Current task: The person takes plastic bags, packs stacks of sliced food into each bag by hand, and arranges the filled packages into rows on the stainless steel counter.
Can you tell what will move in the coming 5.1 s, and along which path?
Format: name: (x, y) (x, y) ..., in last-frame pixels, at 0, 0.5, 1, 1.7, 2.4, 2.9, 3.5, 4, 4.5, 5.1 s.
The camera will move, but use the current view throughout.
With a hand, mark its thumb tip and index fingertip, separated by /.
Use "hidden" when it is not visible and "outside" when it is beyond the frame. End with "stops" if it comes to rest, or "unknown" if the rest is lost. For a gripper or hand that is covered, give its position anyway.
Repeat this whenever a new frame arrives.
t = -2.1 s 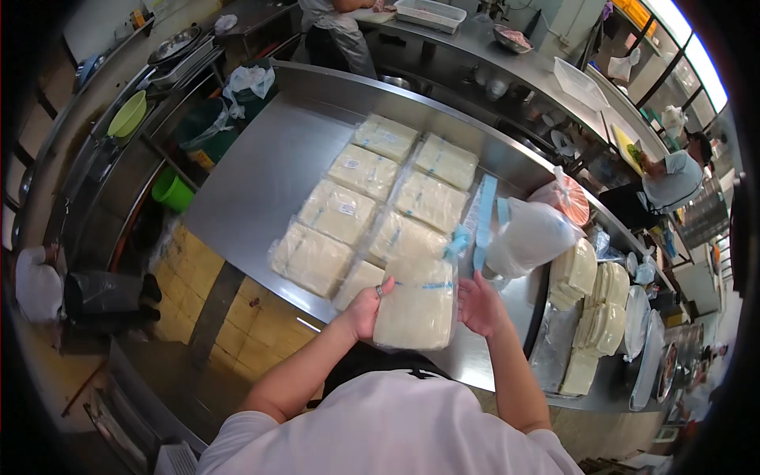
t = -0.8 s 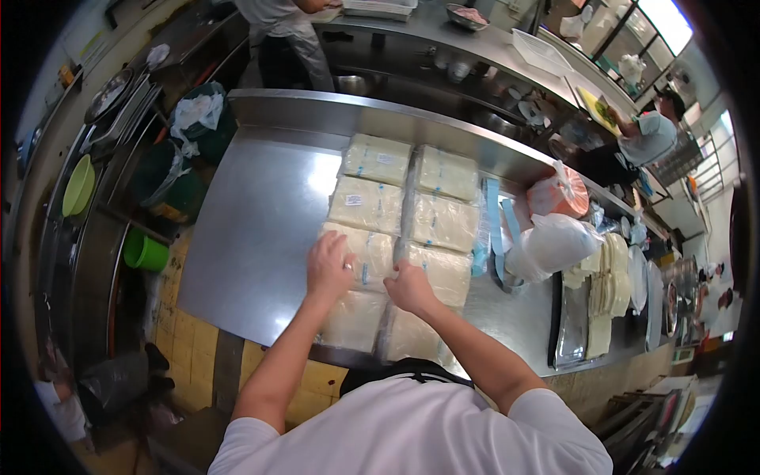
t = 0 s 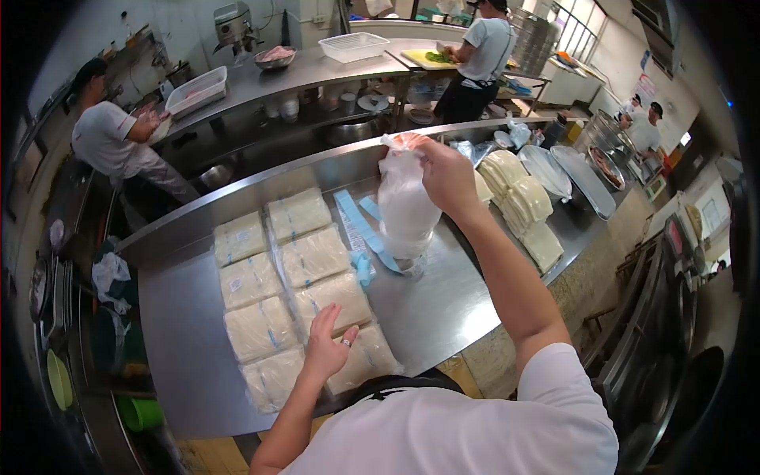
clear plastic bag with blue print: (407, 178) (420, 289) (476, 288) (529, 273) (520, 263) (503, 250) (515, 238) (490, 258) (492, 262) (504, 278)
stack of pale square food sheets: (541, 247) (541, 247) (541, 247) (541, 247) (559, 234) (559, 239) (524, 280) (506, 279) (499, 282) (491, 281)
left hand: (355, 331)/(338, 308) (394, 310)/(400, 307) (467, 285)/(473, 291) (537, 267)/(535, 263) (528, 256)/(526, 254) (511, 242)/(505, 242) (526, 251)/(522, 243) (487, 283)/(480, 280) (502, 292)/(498, 289) (519, 248)/(522, 239)
right hand: (424, 157)/(419, 152) (490, 249)/(484, 254) (510, 274)/(506, 277) (561, 249)/(563, 249) (577, 226)/(579, 227) (583, 235)/(568, 225) (550, 273)/(534, 262) (525, 275)/(511, 265) (509, 279)/(502, 271) (500, 287)/(496, 271)

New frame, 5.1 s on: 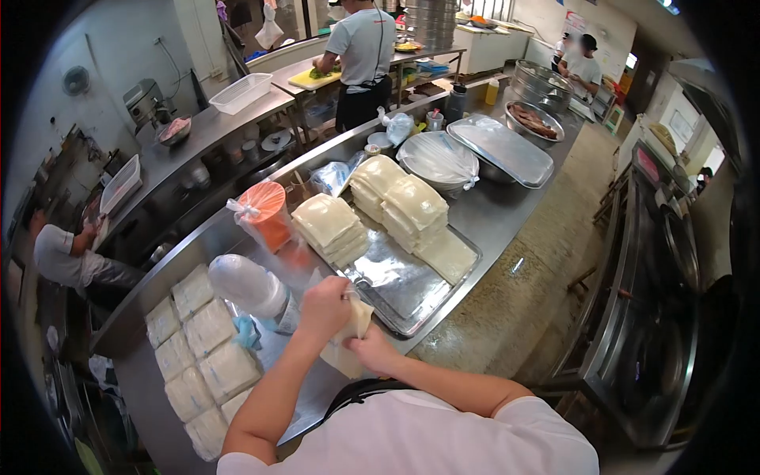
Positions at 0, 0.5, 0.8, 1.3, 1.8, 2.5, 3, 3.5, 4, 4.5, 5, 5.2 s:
clear plastic bag with blue print: (337, 332) (328, 319) (307, 328) (302, 336) (301, 345) (321, 335) (318, 339) (323, 340) (339, 332) (325, 350) (323, 343) (326, 342)
stack of pale square food sheets: (354, 325) (343, 325) (325, 330) (322, 334) (313, 343) (327, 333) (320, 334) (329, 334) (330, 330) (323, 344) (325, 338) (326, 337)
left hand: (345, 296)/(349, 284) (330, 349)/(324, 350) (328, 368)/(325, 370) (323, 353)/(313, 343) (348, 332)/(352, 323) (340, 374)/(335, 374) (338, 379)/(337, 380) (340, 375)/(337, 377) (298, 362)/(308, 369) (338, 378)/(331, 375) (330, 373)/(327, 372) (337, 376)/(335, 376)
right hand: (344, 340)/(341, 321) (344, 329)/(336, 316) (335, 333)/(328, 324) (329, 345)/(325, 340) (331, 339)/(323, 345) (332, 336)/(326, 331) (318, 332)/(317, 328) (335, 332)/(331, 331) (337, 332)/(334, 318) (338, 371)/(320, 344) (329, 342)/(328, 313) (328, 347)/(330, 317)

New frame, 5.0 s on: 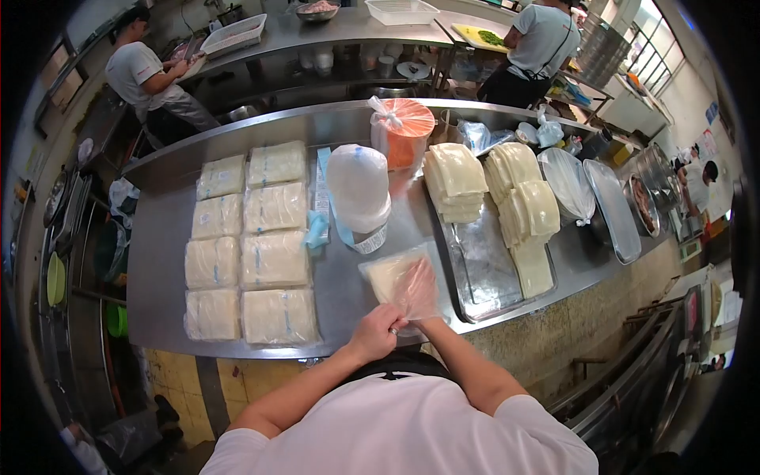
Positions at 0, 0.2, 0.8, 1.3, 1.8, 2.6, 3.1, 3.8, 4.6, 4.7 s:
clear plastic bag with blue print: (401, 286) (404, 287) (409, 293) (415, 293) (406, 305) (402, 296) (372, 291) (242, 249) (215, 213) (215, 215)
stack of pale square food sheets: (399, 281) (401, 281) (404, 280) (408, 283) (401, 294) (400, 296) (374, 292) (246, 250) (216, 213) (217, 216)
left hand: (402, 322)/(400, 320) (406, 328)/(403, 327) (431, 288)/(426, 260) (398, 321)/(385, 314) (379, 338)/(383, 335) (435, 344)/(429, 318) (388, 323)/(383, 291) (205, 252)/(226, 240) (197, 222)/(196, 221) (197, 224)/(195, 222)
right hand: (397, 286)/(415, 259) (394, 290)/(413, 264) (441, 348)/(444, 335) (462, 313)/(462, 305) (459, 317)/(456, 311) (433, 299)/(428, 291) (389, 293)/(391, 293) (260, 257)/(267, 251) (224, 212)/(230, 203) (227, 213)/(235, 202)

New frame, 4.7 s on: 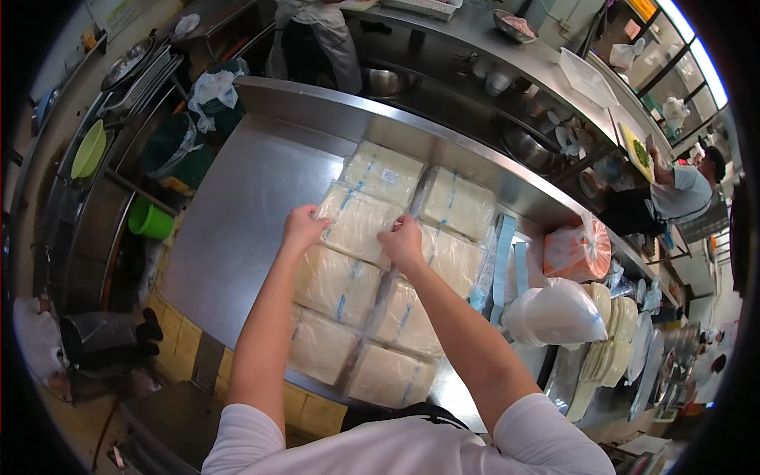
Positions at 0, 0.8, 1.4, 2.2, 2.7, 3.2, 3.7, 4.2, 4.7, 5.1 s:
clear plastic bag with blue print: hidden (574, 334) (630, 358) (546, 403) (540, 414) (520, 422) (514, 419) (533, 403) (568, 392) (541, 404)
stack of pale square food sheets: (582, 400) (582, 400) (582, 400) (582, 400) (582, 400) (586, 404) (609, 413) (602, 420) (566, 440) (537, 428)
left hand: (329, 220)/(324, 213) (417, 285)/(407, 251) (487, 400)/(488, 376) (556, 413)/(559, 397) (554, 423)/(556, 410) (543, 425)/(545, 413) (537, 421)/(537, 410) (556, 398)/(550, 393) (580, 392)/(578, 384) (525, 424)/(528, 419)
right hand: (382, 235)/(393, 223) (595, 311)/(615, 293) (666, 345)/(660, 341) (580, 408)/(592, 406) (577, 401)/(587, 394) (583, 404)/(585, 398) (616, 426)/(620, 411) (609, 437)/(613, 418) (579, 450)/(577, 432) (545, 440)/(544, 420)

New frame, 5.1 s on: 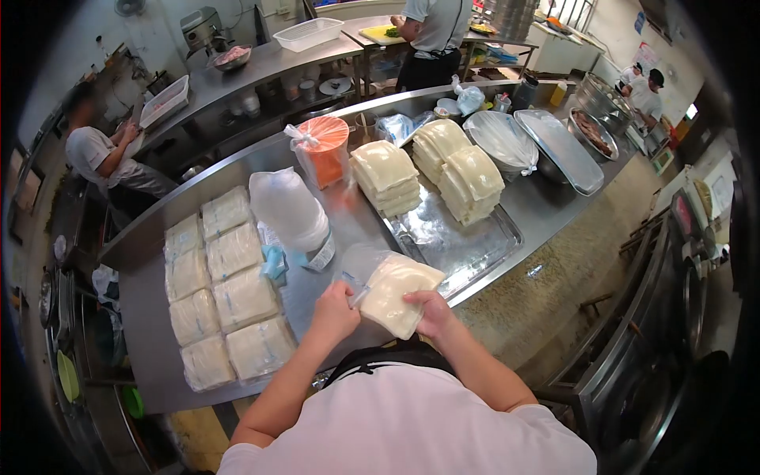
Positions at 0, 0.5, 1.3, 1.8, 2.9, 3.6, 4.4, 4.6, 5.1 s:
clear plastic bag with blue print: (363, 272) (347, 299) (379, 320) (367, 321) (387, 302) (347, 300) (333, 325) (337, 323) (336, 319)
stack of pale square food sheets: (399, 293) (387, 320) (394, 312) (389, 313) (401, 302) (361, 294) (346, 321) (349, 318) (345, 314)
left hand: (351, 299)/(348, 293) (348, 322)/(344, 319) (395, 272)/(390, 267) (383, 284)/(374, 288) (375, 332)/(367, 326) (374, 341)/(369, 341) (368, 306)/(364, 304) (383, 309)/(379, 309) (389, 322)/(388, 318)
right hand: (405, 296)/(392, 281) (386, 323)/(385, 306) (389, 335)/(388, 316) (387, 332)/(383, 313) (402, 307)/(397, 291) (365, 301)/(355, 299) (358, 313)/(344, 318) (364, 314)/(348, 318) (360, 309)/(350, 310)

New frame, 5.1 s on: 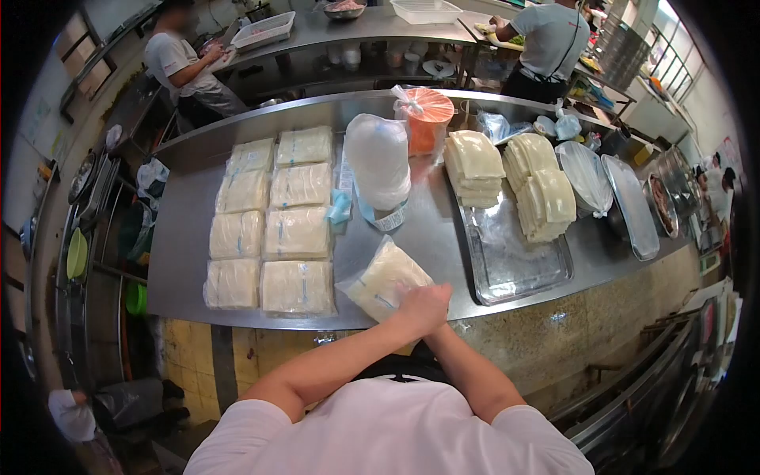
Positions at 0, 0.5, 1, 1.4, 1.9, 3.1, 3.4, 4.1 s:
clear plastic bag with blue print: (387, 283) (399, 277) (409, 283) (411, 286) (436, 251) (404, 277) (408, 280) (411, 269)
stack of pale square food sheets: (391, 283) (400, 274) (408, 274) (408, 279) (435, 241) (406, 269) stops
left hand: (439, 304)/(439, 299) (401, 325)/(396, 318) (414, 339)/(407, 339) (368, 274)/(365, 276) (345, 286)/(352, 294) (409, 277)/(406, 259) (383, 286)/(371, 279) (430, 306)/(430, 278)
right hand: (411, 282)/(399, 280) (409, 276)/(403, 268) (416, 273)/(410, 268) (444, 273)/(413, 265) (424, 266)/(432, 250) (414, 274)/(422, 250) (440, 278)/(447, 279) (440, 280)/(447, 269)

